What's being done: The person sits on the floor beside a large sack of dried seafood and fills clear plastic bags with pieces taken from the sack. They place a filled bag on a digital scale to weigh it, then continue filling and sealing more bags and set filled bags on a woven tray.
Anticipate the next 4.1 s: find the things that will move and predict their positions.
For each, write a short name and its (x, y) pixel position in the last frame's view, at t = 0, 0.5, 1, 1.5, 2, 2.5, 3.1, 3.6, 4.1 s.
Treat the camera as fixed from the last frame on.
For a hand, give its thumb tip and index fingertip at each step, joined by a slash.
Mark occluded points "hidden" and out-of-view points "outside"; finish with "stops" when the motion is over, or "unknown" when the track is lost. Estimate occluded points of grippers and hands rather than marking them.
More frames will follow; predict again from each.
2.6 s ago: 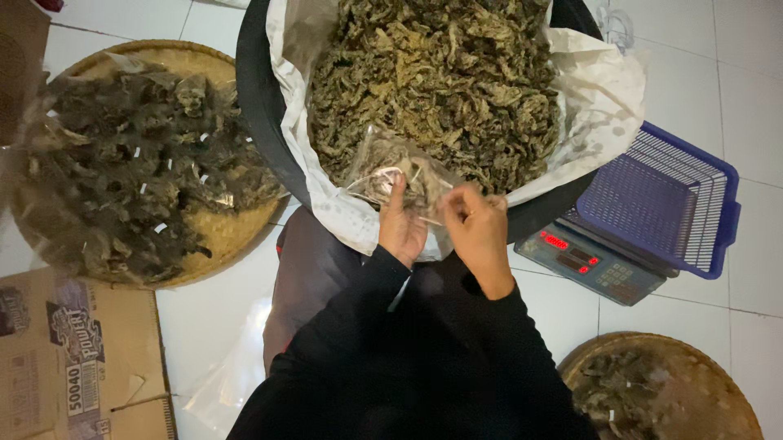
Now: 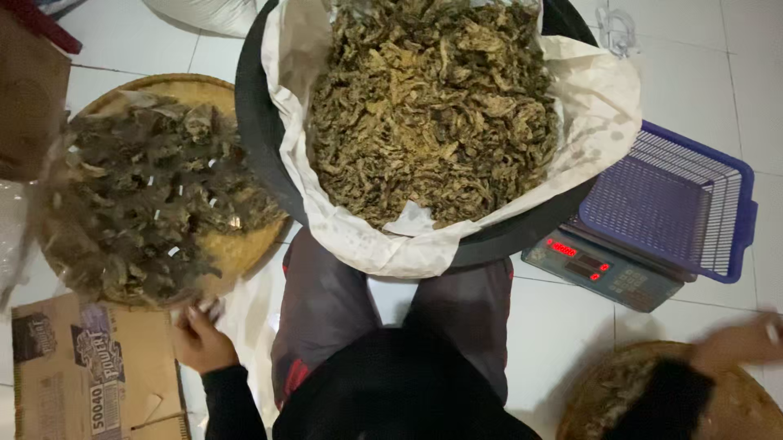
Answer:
clear plastic bag with white label: (210, 310) (427, 161) (414, 162) (416, 171) (416, 166) (394, 187) (366, 143) (373, 147) (397, 123)
left hand: (194, 307)/(193, 298) (416, 158)/(416, 153) (396, 162)/(400, 164) (410, 171)/(413, 167) (391, 163)/(397, 156) (377, 161)/(368, 169) (395, 164)/(385, 167) (391, 159)/(386, 156) (423, 167)/(417, 160)
right hand: (763, 323)/outside (479, 93)/(485, 84) (448, 109)/(452, 102) (442, 116)/(445, 109) (459, 112)/(463, 107) (478, 111)/(479, 110) (398, 139)/(403, 132) (393, 151)/(398, 142) (432, 159)/(423, 144)

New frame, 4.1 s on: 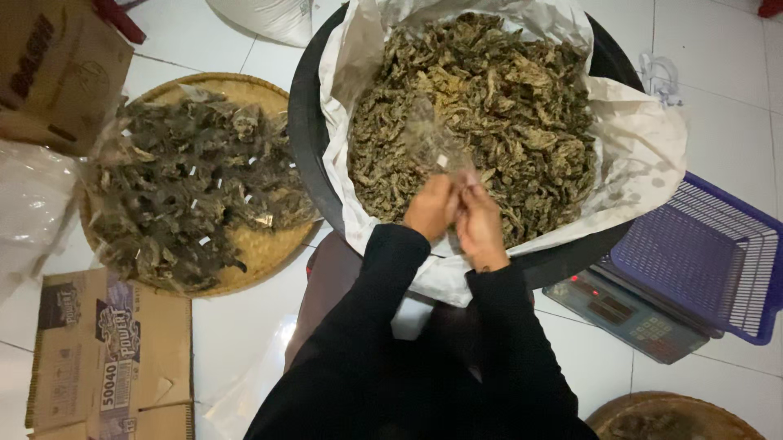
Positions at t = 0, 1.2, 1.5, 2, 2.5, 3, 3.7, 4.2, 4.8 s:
clear plastic bag with white label: (437, 147) (430, 172) (433, 185) (426, 179) (411, 164) (391, 170) (408, 152) (405, 148) (399, 145)
left hand: (457, 192)/(452, 185) (407, 130)/(401, 122) (415, 141)/(411, 133) (415, 151)/(410, 159) (371, 132)/(386, 134) (340, 134)/(371, 132) (348, 135)/(361, 138) (357, 133)/(371, 135) (332, 134)/(356, 127)
right hand: (467, 185)/(459, 169) (411, 179)/(398, 148) (413, 185)/(408, 156) (408, 191)/(405, 169) (510, 165)/(503, 160) (425, 200)/(417, 187) (457, 153)/(461, 142) (433, 162)/(451, 143) (454, 139)/(448, 129)

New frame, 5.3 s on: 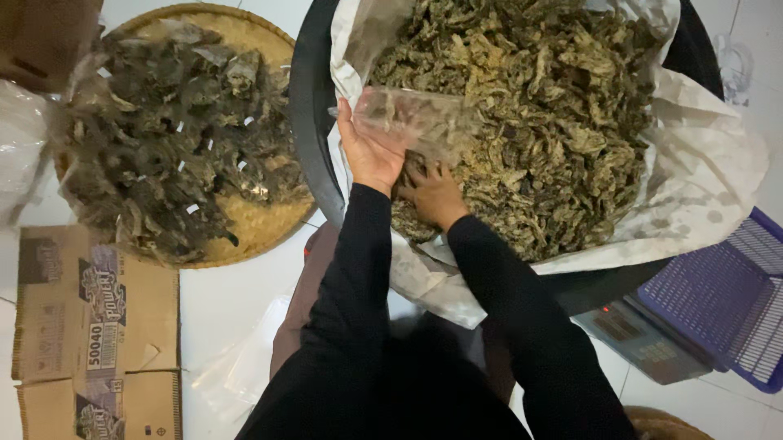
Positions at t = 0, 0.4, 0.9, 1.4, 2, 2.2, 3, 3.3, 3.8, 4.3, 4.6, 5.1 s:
clear plastic bag with white label: (414, 120) (412, 117) (423, 113) (427, 116) (437, 130) (445, 159) (436, 219) (431, 206) (405, 116) (394, 76) (392, 89) (398, 85)
handful of dried seafood pieces: hidden (458, 153) (551, 86) (459, 97) hidden hidden hidden hidden hidden hidden hidden hidden
left hand: (340, 105)/(373, 87) (341, 107)/(370, 91) (359, 100)/(384, 95) (361, 101)/(390, 94) (377, 109)/(397, 80) (372, 133)/(413, 101) (391, 154)/(394, 155) (390, 153)/(402, 155) (338, 91)/(376, 78) (336, 95)/(367, 85) stops
right hand: (410, 210)/(399, 185) (451, 163)/(453, 140) (530, 104)/(573, 90) (469, 134)/(459, 123) (479, 162)/(472, 128) (493, 219)/(467, 189) (485, 301)/(433, 286) (489, 278)/(426, 262) (500, 169)/(467, 157) (387, 194)/(377, 150) (376, 196)/(371, 151) (392, 200)/(392, 174)

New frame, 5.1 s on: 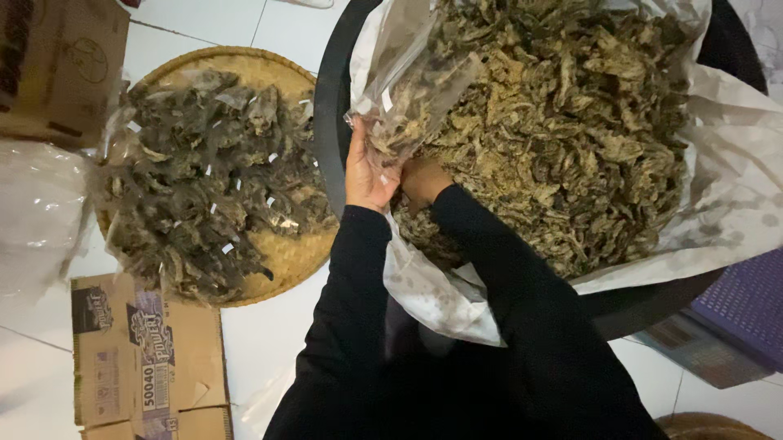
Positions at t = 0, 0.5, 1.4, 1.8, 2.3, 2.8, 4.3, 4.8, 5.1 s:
clear plastic bag with white label: (416, 104) (418, 98) (456, 121) (464, 124) (459, 115) (422, 85) (450, 97) (469, 116) (469, 110)
handful of dried seafood pieces: hidden (435, 186) (589, 165) (612, 136) (503, 108) hidden hidden hidden hidden
handful of dried seafood pieces: hidden hidden hidden hidden hidden hidden (594, 131) (559, 106) (559, 94)
left hand: (356, 118)/(379, 104) (359, 116)/(384, 109) (392, 117)/(402, 102) (402, 116)/(404, 103) (398, 113)/(413, 102) (363, 113)/(391, 96) (385, 110)/(404, 94) (403, 116)/(413, 100) (401, 111)/(410, 92)
right hand: (416, 215)/(413, 187) (440, 204)/(432, 172) (609, 179)/(606, 155) (613, 143)/(622, 124) (490, 126)/(488, 87) (460, 155)/(467, 118) (607, 145)/(609, 113) (581, 120)/(590, 78) (563, 118)/(559, 88)

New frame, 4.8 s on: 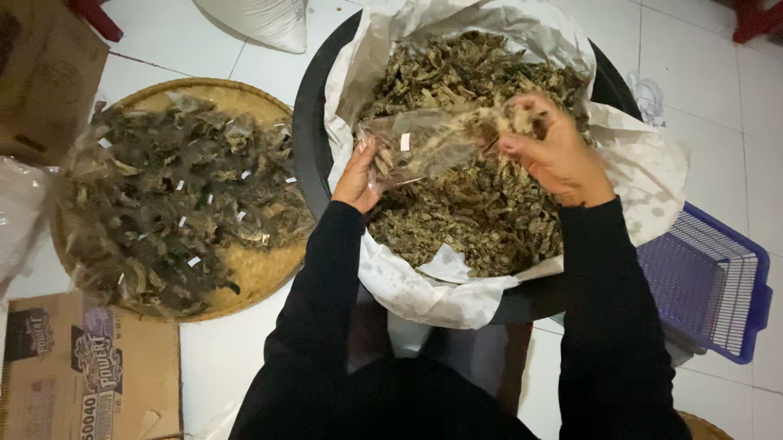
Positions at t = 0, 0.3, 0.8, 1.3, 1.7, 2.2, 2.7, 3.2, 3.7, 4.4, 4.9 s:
clear plastic bag with white label: (423, 143) (424, 138) (434, 143) (429, 135) (410, 136) (417, 127) (425, 125) (419, 140) (412, 149) (376, 123) (380, 118)
handful of dried seafood pieces: (489, 123) (490, 116) (475, 116) (465, 111) hidden hidden hidden hidden hidden hidden hidden
left hand: (369, 140)/(377, 130) (367, 136)/(374, 124) (383, 136)/(370, 125) (373, 131)/(368, 121) (368, 131)/(392, 128) (374, 139)/(379, 123) (375, 140)/(375, 123) (392, 144)/(395, 140) (384, 145)/(376, 149) (332, 143)/(351, 136) (335, 141)/(354, 134)
right hand: (506, 133)/(509, 104) (494, 133)/(489, 113) (484, 131)/(492, 98) (476, 123)/(476, 104) (444, 121)/(429, 93) (470, 131)/(431, 95) (487, 96)/(494, 85) (446, 130)/(436, 114) (447, 127)/(429, 108) (388, 236)/(376, 226) (426, 242)/(425, 227)

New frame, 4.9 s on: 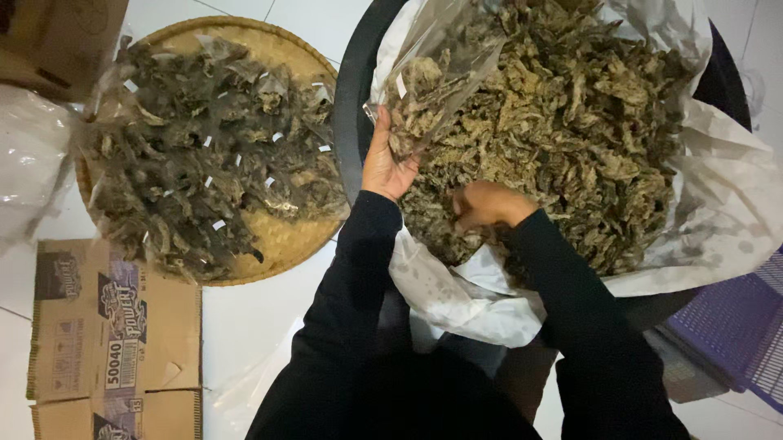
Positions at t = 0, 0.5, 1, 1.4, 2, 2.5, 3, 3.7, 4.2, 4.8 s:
clear plastic bag with white label: (434, 88) (431, 89) (432, 92) (457, 100) (476, 105) (481, 101) (478, 102) (480, 108) (498, 148) outside
handful of dried seafood pieces: hidden hidden (424, 187) (571, 137) (556, 74) hidden hidden hidden hidden hidden
left hand: (380, 111)/(401, 102) (378, 116)/(396, 110) (380, 113)/(398, 104) (399, 113)/(403, 105) (410, 110)/(412, 102) (428, 117)/(440, 109) (424, 111)/(437, 98) (429, 115)/(430, 96) (436, 129)/(445, 136) (412, 123)/(438, 120)
right hand: (462, 231)/(463, 214) (399, 179)/(398, 159) (423, 200)/(410, 167) (557, 148)/(566, 121) (542, 102)/(552, 44) (516, 55)/(551, 38) (538, 72)/(546, 54) (547, 92)/(543, 81) (554, 120)/(579, 97) outside

